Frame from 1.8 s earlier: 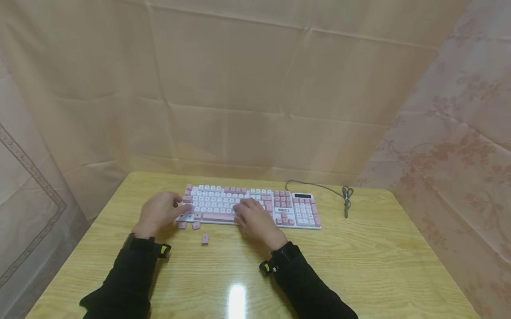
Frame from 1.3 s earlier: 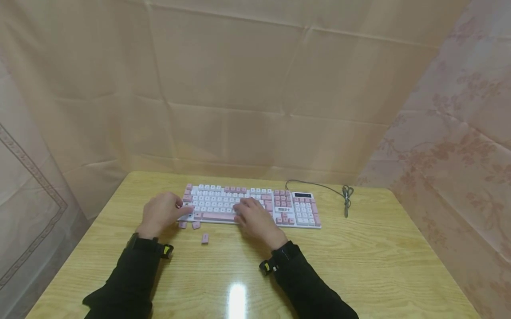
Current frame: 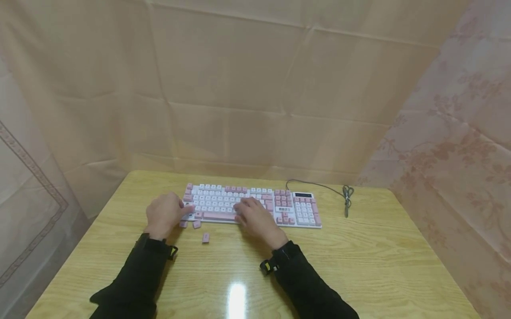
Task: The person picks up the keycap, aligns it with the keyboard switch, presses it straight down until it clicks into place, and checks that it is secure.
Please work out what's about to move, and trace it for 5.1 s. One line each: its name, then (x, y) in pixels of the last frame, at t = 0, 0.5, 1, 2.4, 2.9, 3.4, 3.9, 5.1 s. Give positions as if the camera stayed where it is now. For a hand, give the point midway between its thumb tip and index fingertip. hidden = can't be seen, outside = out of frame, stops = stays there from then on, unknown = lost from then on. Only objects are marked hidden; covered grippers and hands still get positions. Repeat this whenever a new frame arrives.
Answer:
left hand: (189, 213) (188, 213) (189, 212) (189, 213) (189, 209) (191, 206) (211, 224) (212, 240)

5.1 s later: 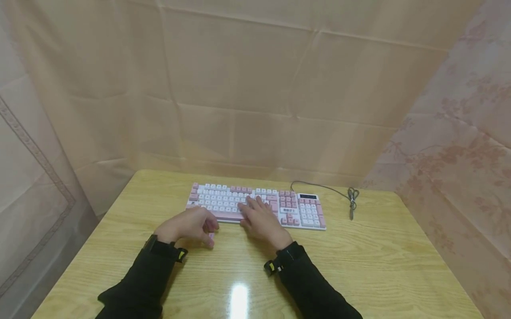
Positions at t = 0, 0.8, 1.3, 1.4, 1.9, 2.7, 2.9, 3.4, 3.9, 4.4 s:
wide pink keycap: (212, 237) (210, 235) (211, 236) (211, 236) (211, 239) (212, 238) (212, 238) (214, 233) (213, 218) (205, 207)
left hand: (217, 239) (216, 239) (215, 239) (215, 239) (214, 240) (214, 241) (214, 241) (216, 237) (217, 222) (212, 211)

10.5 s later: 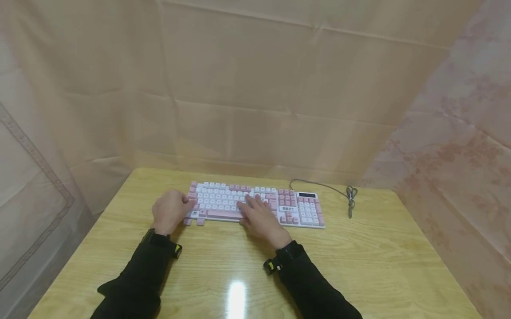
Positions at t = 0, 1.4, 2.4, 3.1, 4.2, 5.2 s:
left hand: (192, 205) (197, 204) (205, 222) (202, 226) (195, 229) (187, 228)

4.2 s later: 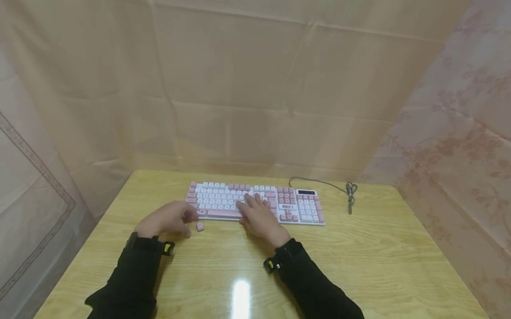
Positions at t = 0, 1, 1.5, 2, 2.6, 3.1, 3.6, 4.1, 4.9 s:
small pink keycap: hidden (185, 225) (186, 222) (187, 214) stops
left hand: (195, 229) (187, 229) (188, 225) (190, 215) (190, 212) (189, 212) (189, 211) (188, 215) (187, 216)

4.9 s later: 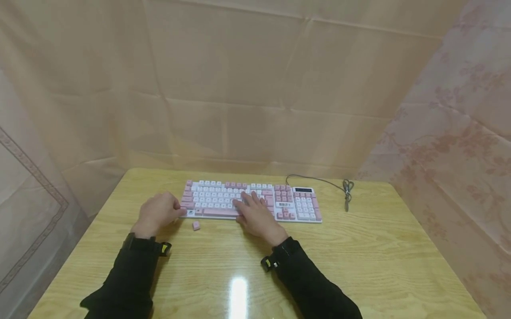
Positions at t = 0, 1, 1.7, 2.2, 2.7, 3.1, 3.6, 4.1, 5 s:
left hand: (183, 216) (181, 216) (184, 214) (203, 216) (202, 219) (201, 225) stops

